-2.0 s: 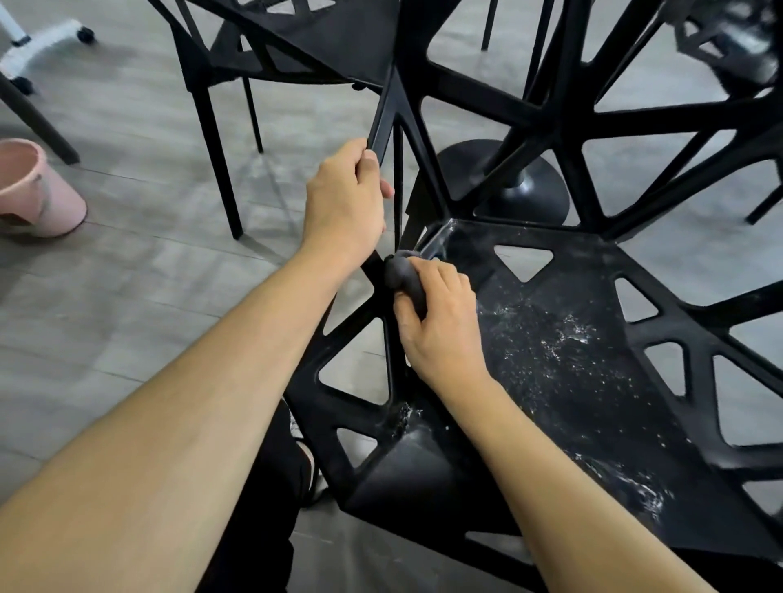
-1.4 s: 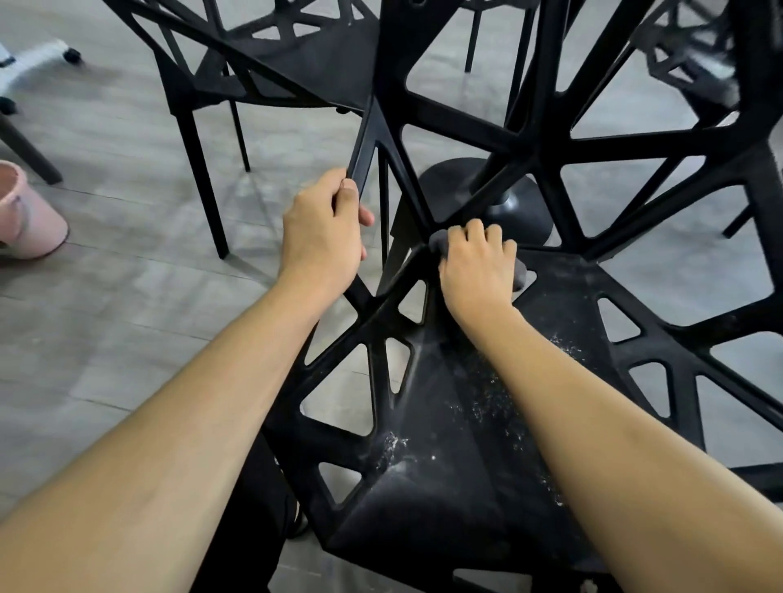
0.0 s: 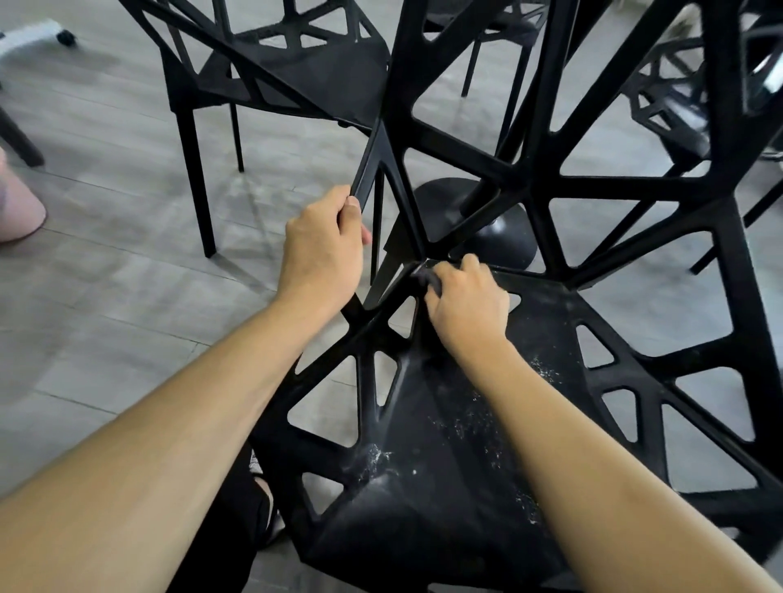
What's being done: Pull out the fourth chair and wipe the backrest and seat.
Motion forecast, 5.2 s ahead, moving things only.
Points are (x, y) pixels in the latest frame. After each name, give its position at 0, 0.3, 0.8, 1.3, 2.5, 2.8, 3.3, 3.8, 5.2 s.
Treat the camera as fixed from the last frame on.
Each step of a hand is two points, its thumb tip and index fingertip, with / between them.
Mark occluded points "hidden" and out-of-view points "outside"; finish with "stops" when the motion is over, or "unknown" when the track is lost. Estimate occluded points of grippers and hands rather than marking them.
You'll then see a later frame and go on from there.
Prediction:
dark gray cleaning cloth: (431, 279) (494, 281) (428, 284) (452, 254) (420, 264) (432, 268) (555, 292) (517, 330) (440, 299)
left hand: (348, 199)/(359, 222) (347, 199)/(356, 229) (346, 196)/(356, 226) (424, 274)/(442, 238) (402, 308)/(412, 298) (407, 297)/(412, 292) (396, 301)/(411, 297) (383, 325)/(409, 301) (300, 352)/(296, 292)
right hand: (439, 278)/(442, 275) (445, 258)/(451, 243) (423, 282)/(429, 278) (442, 271)/(444, 256) (424, 274)/(433, 253) (437, 287)/(425, 261) (558, 313)/(565, 297) (523, 355)/(520, 320) (439, 314)/(447, 290)

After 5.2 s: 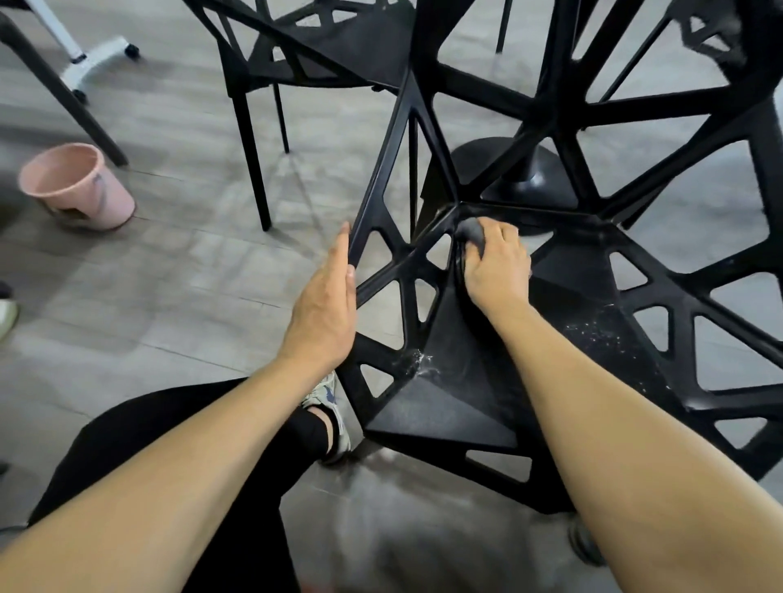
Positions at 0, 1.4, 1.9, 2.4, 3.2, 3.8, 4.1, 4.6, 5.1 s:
dark gray cleaning cloth: (471, 234) (478, 345) (378, 354) (372, 401) (437, 365) (463, 371) (582, 367) (514, 332) (499, 308)
left hand: (351, 269)/(345, 221) (344, 265)/(348, 225) (339, 283)/(349, 233) (338, 276)/(344, 230) (417, 329)/(419, 295) (397, 321)/(399, 303) (392, 321)/(399, 302) (445, 339)/(450, 316) (474, 324)/(458, 291)
right hand: (471, 246)/(478, 226) (485, 361)/(486, 341) (380, 386)/(389, 347) (382, 426)/(384, 385) (447, 393)/(454, 360) (469, 395)/(477, 369) (583, 393)/(598, 367) (528, 353)/(524, 321) (522, 331)/(511, 295)

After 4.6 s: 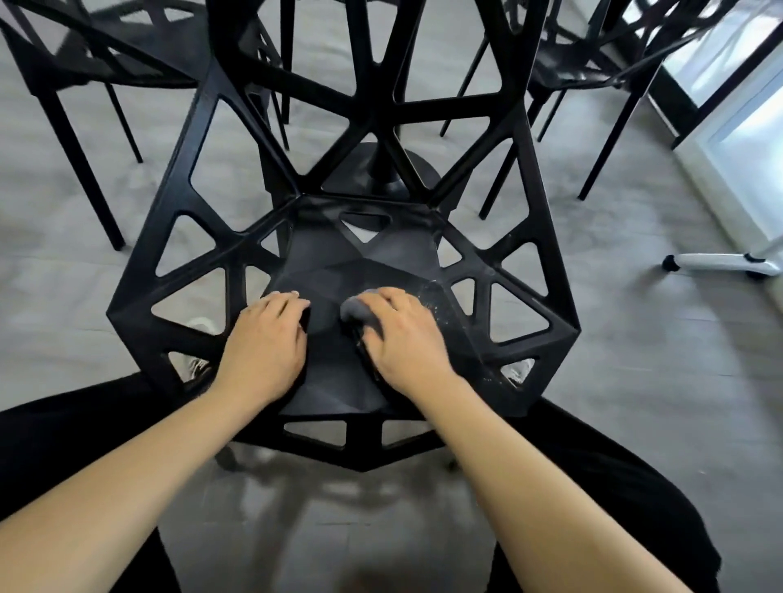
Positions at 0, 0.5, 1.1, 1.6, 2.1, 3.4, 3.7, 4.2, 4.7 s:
dark gray cleaning cloth: (357, 312) (346, 293) (366, 244) (397, 205) (294, 192) (402, 199) (364, 19) (361, 134) (344, 146)
left hand: (293, 329)/(300, 307) (321, 311)/(308, 282) (308, 305)/(294, 275) (341, 282)/(326, 251) (339, 280)/(320, 247) (334, 273)/(324, 265) (323, 232)/(303, 201) stops
right hand: (371, 329)/(366, 301) (368, 311)/(356, 279) (379, 260)/(372, 231) (406, 222)/(404, 199) (312, 206)/(310, 183) (406, 211)/(409, 192) (371, 41)/outside (380, 137)/(362, 115) (360, 148)/(343, 122)

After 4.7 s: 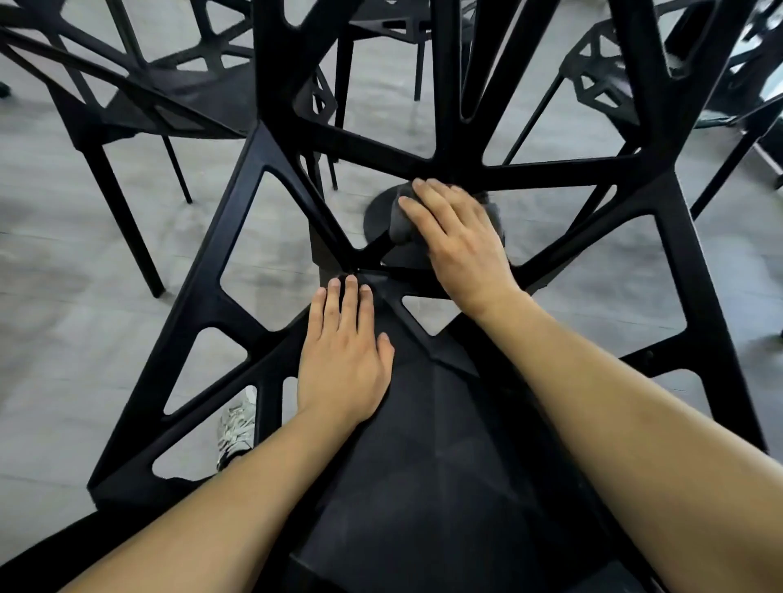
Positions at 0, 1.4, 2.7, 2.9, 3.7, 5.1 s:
dark gray cleaning cloth: (414, 220) (525, 301) (448, 352) (420, 409) (651, 310) (505, 340)
left hand: (382, 331)/(359, 288) (381, 336)/(366, 291) (381, 331)/(370, 290) (376, 341)/(365, 300) (470, 423)/(464, 370) (458, 421)/(459, 374)
right hand: (435, 224)/(415, 191) (552, 323)/(555, 299) (458, 369)/(464, 346) (448, 426)/(439, 386) (674, 335)/(664, 293) (516, 350)/(520, 326)

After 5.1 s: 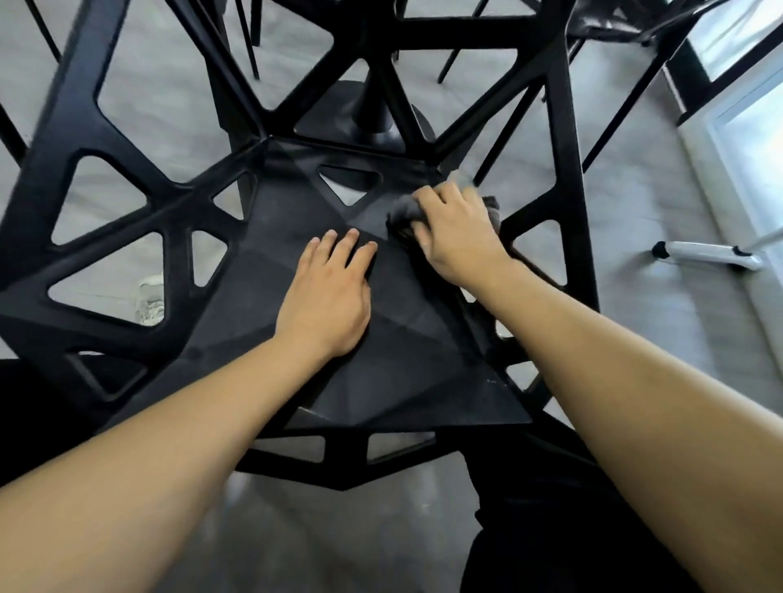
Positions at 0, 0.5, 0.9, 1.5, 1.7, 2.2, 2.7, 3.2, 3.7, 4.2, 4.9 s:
dark gray cleaning cloth: (411, 213) (482, 329) (512, 319) (577, 304) (563, 296) (590, 257) (430, 163) (516, 237) (460, 310) (587, 304) (555, 306)
left hand: (362, 278)/(366, 241) (368, 317)/(366, 285) (378, 328)/(364, 299) (448, 320)/(445, 270) (448, 320)/(445, 271) (449, 315)/(445, 266) (426, 304)/(398, 258) (398, 298)/(396, 261) (350, 302)/(366, 270) (460, 318)/(451, 289) (472, 321)/(461, 271)
right hand: (419, 220)/(425, 200) (488, 354)/(500, 324) (521, 343)/(530, 322) (592, 302)/(594, 304) (586, 299)/(582, 306) (529, 256)/(525, 252) (442, 168)/(442, 155) (458, 249)/(464, 233) (473, 326)/(476, 301) (590, 316)/(592, 296) (565, 314)/(572, 313)

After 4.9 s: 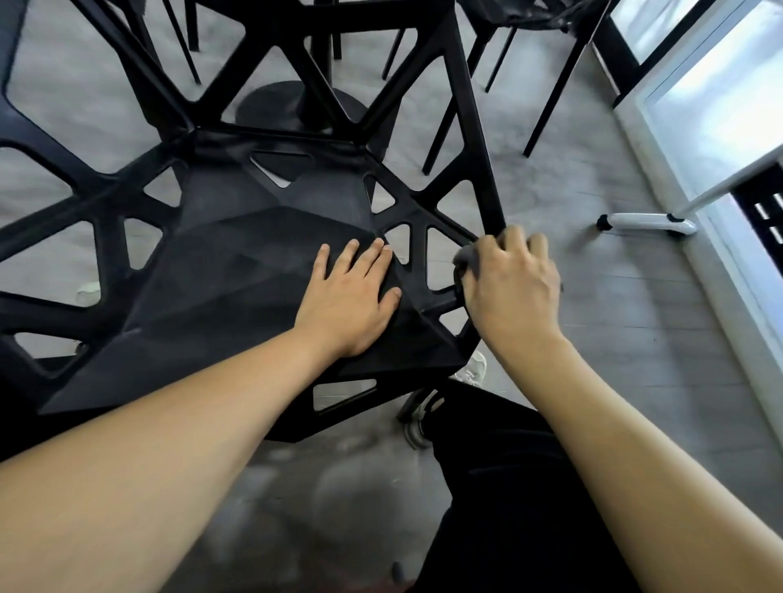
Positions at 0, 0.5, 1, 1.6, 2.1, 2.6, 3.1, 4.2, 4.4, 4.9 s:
dark gray cleaning cloth: (470, 263) (447, 247) (466, 272) (465, 237) (477, 258) (323, 349) (359, 365) (43, 364) (78, 328) (0, 337)
left hand: (396, 284)/(386, 241) (386, 282)/(385, 242) (361, 293)/(365, 256) (358, 293)/(364, 257) (353, 291)/(361, 260) (222, 330)/(267, 305) (117, 366)/(177, 337) outside outside outside
right hand: (478, 269)/(485, 268) (455, 246)/(462, 237) (462, 285)/(479, 264) (482, 247)/(481, 236) (483, 269)/(498, 260) (318, 359)/(331, 330) (364, 375)/(373, 341) (27, 385)/(50, 347) (94, 327)/(110, 307) outside/(26, 322)

